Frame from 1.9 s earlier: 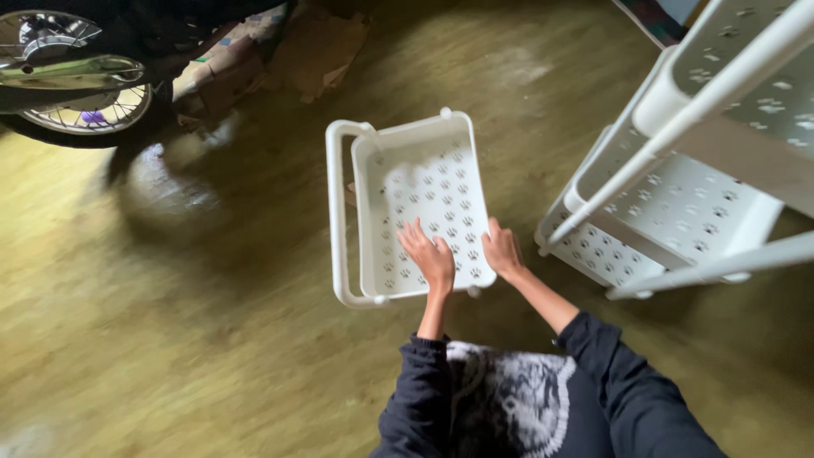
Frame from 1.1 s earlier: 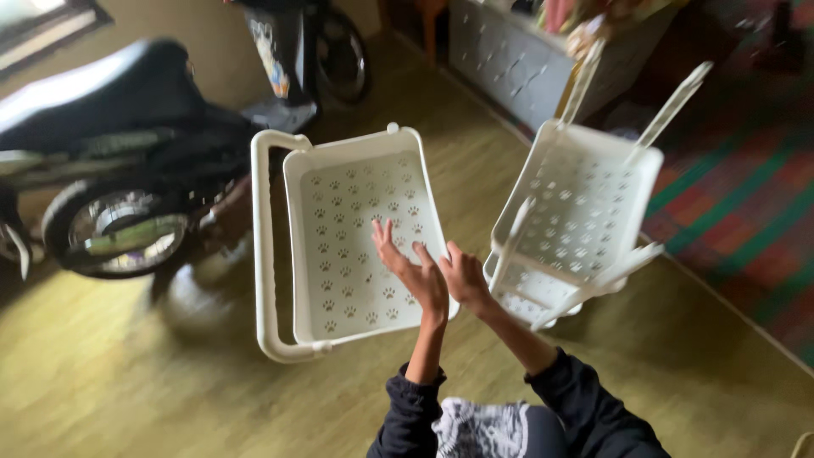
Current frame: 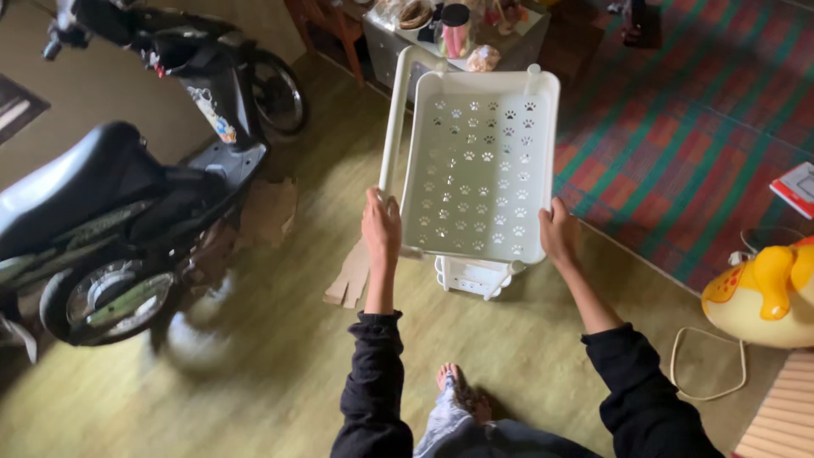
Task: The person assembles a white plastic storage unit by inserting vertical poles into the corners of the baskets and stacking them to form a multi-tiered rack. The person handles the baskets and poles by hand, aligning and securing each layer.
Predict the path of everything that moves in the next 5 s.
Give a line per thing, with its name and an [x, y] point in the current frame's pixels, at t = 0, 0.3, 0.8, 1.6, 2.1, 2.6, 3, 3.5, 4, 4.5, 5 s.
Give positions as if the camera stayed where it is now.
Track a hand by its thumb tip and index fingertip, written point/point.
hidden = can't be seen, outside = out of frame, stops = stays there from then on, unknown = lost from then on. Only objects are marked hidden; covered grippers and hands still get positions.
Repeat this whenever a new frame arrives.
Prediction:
white paw-print basket with handle: [478, 168] [487, 163] stops
left hand: [391, 202]/[378, 193] [401, 196]/[394, 177] [410, 197]/[405, 173] [411, 197]/[405, 172] [409, 200]/[404, 174] [411, 199]/[407, 173] [410, 205]/[405, 176] [410, 205]/[406, 177] [410, 204]/[406, 177] [408, 198]/[406, 177] [409, 195]/[406, 174]

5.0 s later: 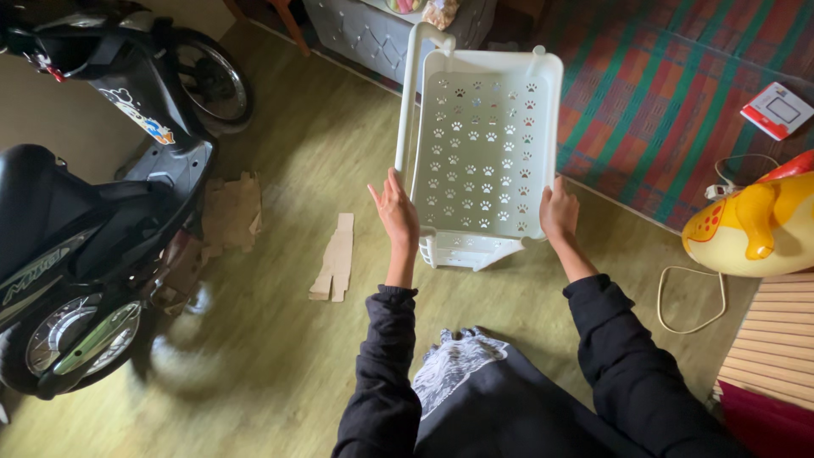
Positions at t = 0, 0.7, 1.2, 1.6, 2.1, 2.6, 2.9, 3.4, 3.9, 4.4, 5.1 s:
white paw-print basket with handle: [483, 145] [482, 148] [478, 148] [481, 150] [480, 155] [481, 160] [477, 170] [481, 186] [481, 200] [477, 206] [472, 219]
white multi-tier rack with poles: [469, 251] [469, 251] [469, 251] [469, 251] [467, 260] [432, 253] [433, 261] [514, 259] [503, 277] [490, 284] [462, 297]
left hand: [396, 192]/[388, 169] [396, 194]/[389, 170] [396, 197]/[388, 170] [396, 195]/[389, 170] [430, 221]/[382, 223] [497, 253]/[474, 226] [503, 268]/[497, 265] [486, 284]/[491, 268] [444, 294]/[445, 283] [482, 295]/[441, 293] [503, 270]/[463, 275]
right hand: [545, 186]/[552, 178] [542, 187]/[549, 186] [539, 185]/[547, 183] [541, 187]/[548, 186] [532, 202]/[538, 202] [511, 221]/[514, 226] [502, 231]/[505, 227] [566, 178]/[572, 176] [574, 219]/[569, 221] [554, 254]/[550, 249] [533, 289]/[529, 285]

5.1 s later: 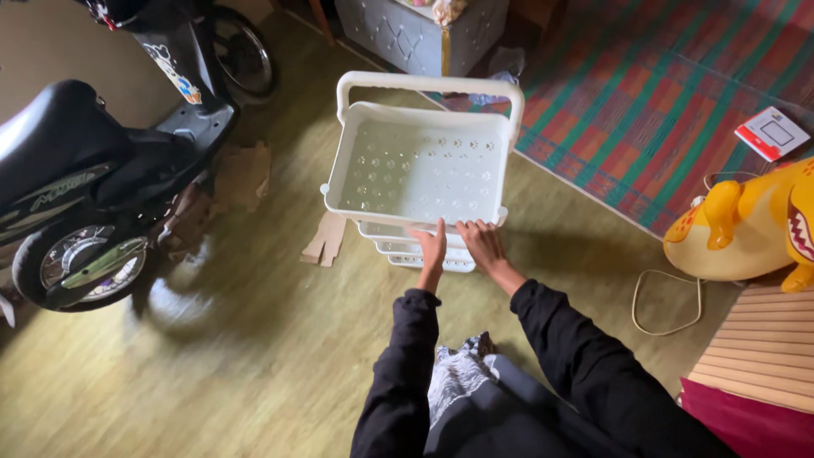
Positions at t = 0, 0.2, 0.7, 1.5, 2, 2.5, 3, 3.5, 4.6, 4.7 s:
white paw-print basket with handle: [420, 164] [418, 167] [415, 169] [416, 168] [418, 167] [413, 170] [409, 190] stops
white multi-tier rack with poles: [413, 244] [412, 247] [412, 247] [424, 250] [423, 250] [415, 250] [487, 235] [488, 233] [481, 243] [478, 253]
left hand: [441, 210]/[411, 217] [448, 211]/[433, 219] [441, 215]/[435, 220] [443, 216]/[435, 220] [448, 215]/[422, 219] [498, 226]/[485, 216] [479, 221]/[478, 222] [482, 219]/[482, 219] [478, 235]/[474, 245] [469, 238]/[468, 253]
right hand: [466, 231]/[463, 227] [465, 232]/[460, 226] [505, 228]/[508, 200] [492, 222]/[496, 210] [494, 219]/[496, 210] [490, 226]/[492, 224] [472, 264]/[469, 254] [506, 197]/[505, 188] [500, 182]/[496, 172] [472, 199]/[464, 197]

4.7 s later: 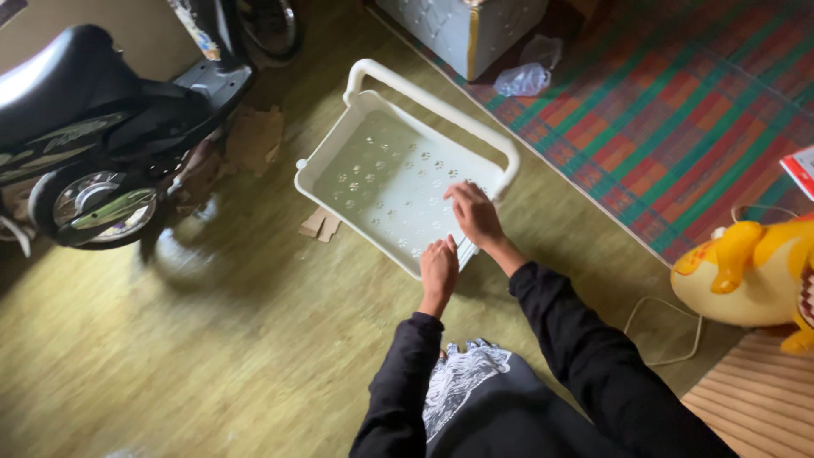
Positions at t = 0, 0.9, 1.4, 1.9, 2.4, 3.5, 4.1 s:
white paw-print basket with handle: [399, 182] [404, 189] [396, 184] [426, 167] [443, 149] [443, 152] [420, 161]
white multi-tier rack with poles: [466, 252] hidden hidden [457, 256] [437, 251] [436, 252] [430, 260]
left hand: [452, 238]/[451, 252] [451, 238]/[450, 250] [457, 250]/[453, 250] [445, 245]/[438, 246] [485, 226]/[486, 220] [477, 230]/[487, 214] [423, 238]/[431, 231]
right hand: [457, 200]/[450, 196] [440, 212]/[444, 219] [487, 151]/[489, 122] [528, 175]/[536, 163] [483, 197]/[498, 215] [487, 201]/[498, 203] [465, 251]/[476, 227]

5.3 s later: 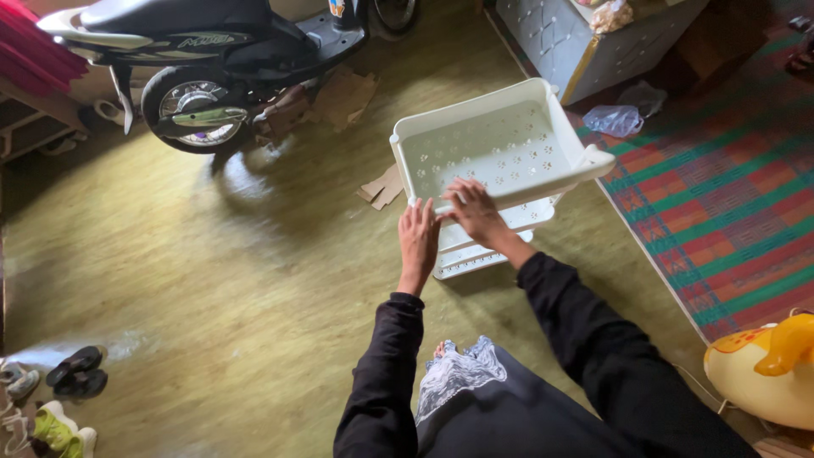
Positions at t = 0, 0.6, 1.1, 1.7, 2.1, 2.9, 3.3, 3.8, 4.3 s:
white paw-print basket with handle: [483, 150] [492, 152] [477, 161] [479, 162] [491, 159] [499, 154] [501, 157] [497, 166] [496, 173]
white multi-tier rack with poles: [483, 242] [483, 240] [466, 248] [473, 247] [487, 239] [491, 232] [493, 233] [515, 243] hidden
left hand: [439, 219]/[429, 202] [432, 209]/[423, 191] [413, 188]/[374, 177] [501, 203]/[475, 184] [529, 196]/[514, 192] [530, 203]/[526, 197] [529, 199]/[524, 197] [537, 202]/[531, 203] [565, 160]/[534, 159]
right hand: [442, 216]/[447, 197] [514, 205]/[536, 194] [460, 220]/[486, 215] [523, 193]/[517, 201] [528, 190]/[530, 199] [540, 189]/[542, 194] [539, 185]/[539, 191] [547, 179]/[545, 184] [548, 134]/[543, 113]

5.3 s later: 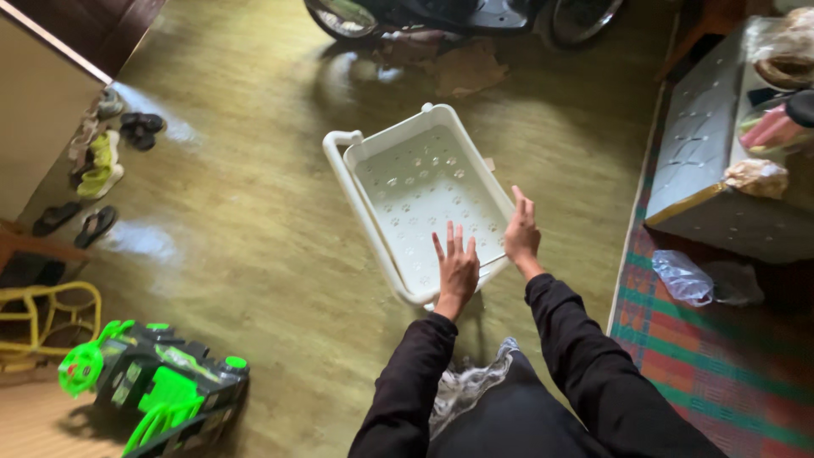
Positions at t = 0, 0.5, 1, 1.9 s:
white paw-print basket with handle: [427, 198] [428, 195] [411, 190] [405, 179]
white multi-tier rack with poles: hidden [462, 283] [425, 287] [411, 284]
left hand: [470, 257]/[470, 237] [411, 274]/[372, 253] [355, 260]/[326, 225] [382, 253]/[331, 251]
right hand: [517, 214]/[515, 188] [512, 206]/[510, 202] [480, 219]/[483, 223] [441, 235]/[437, 231]

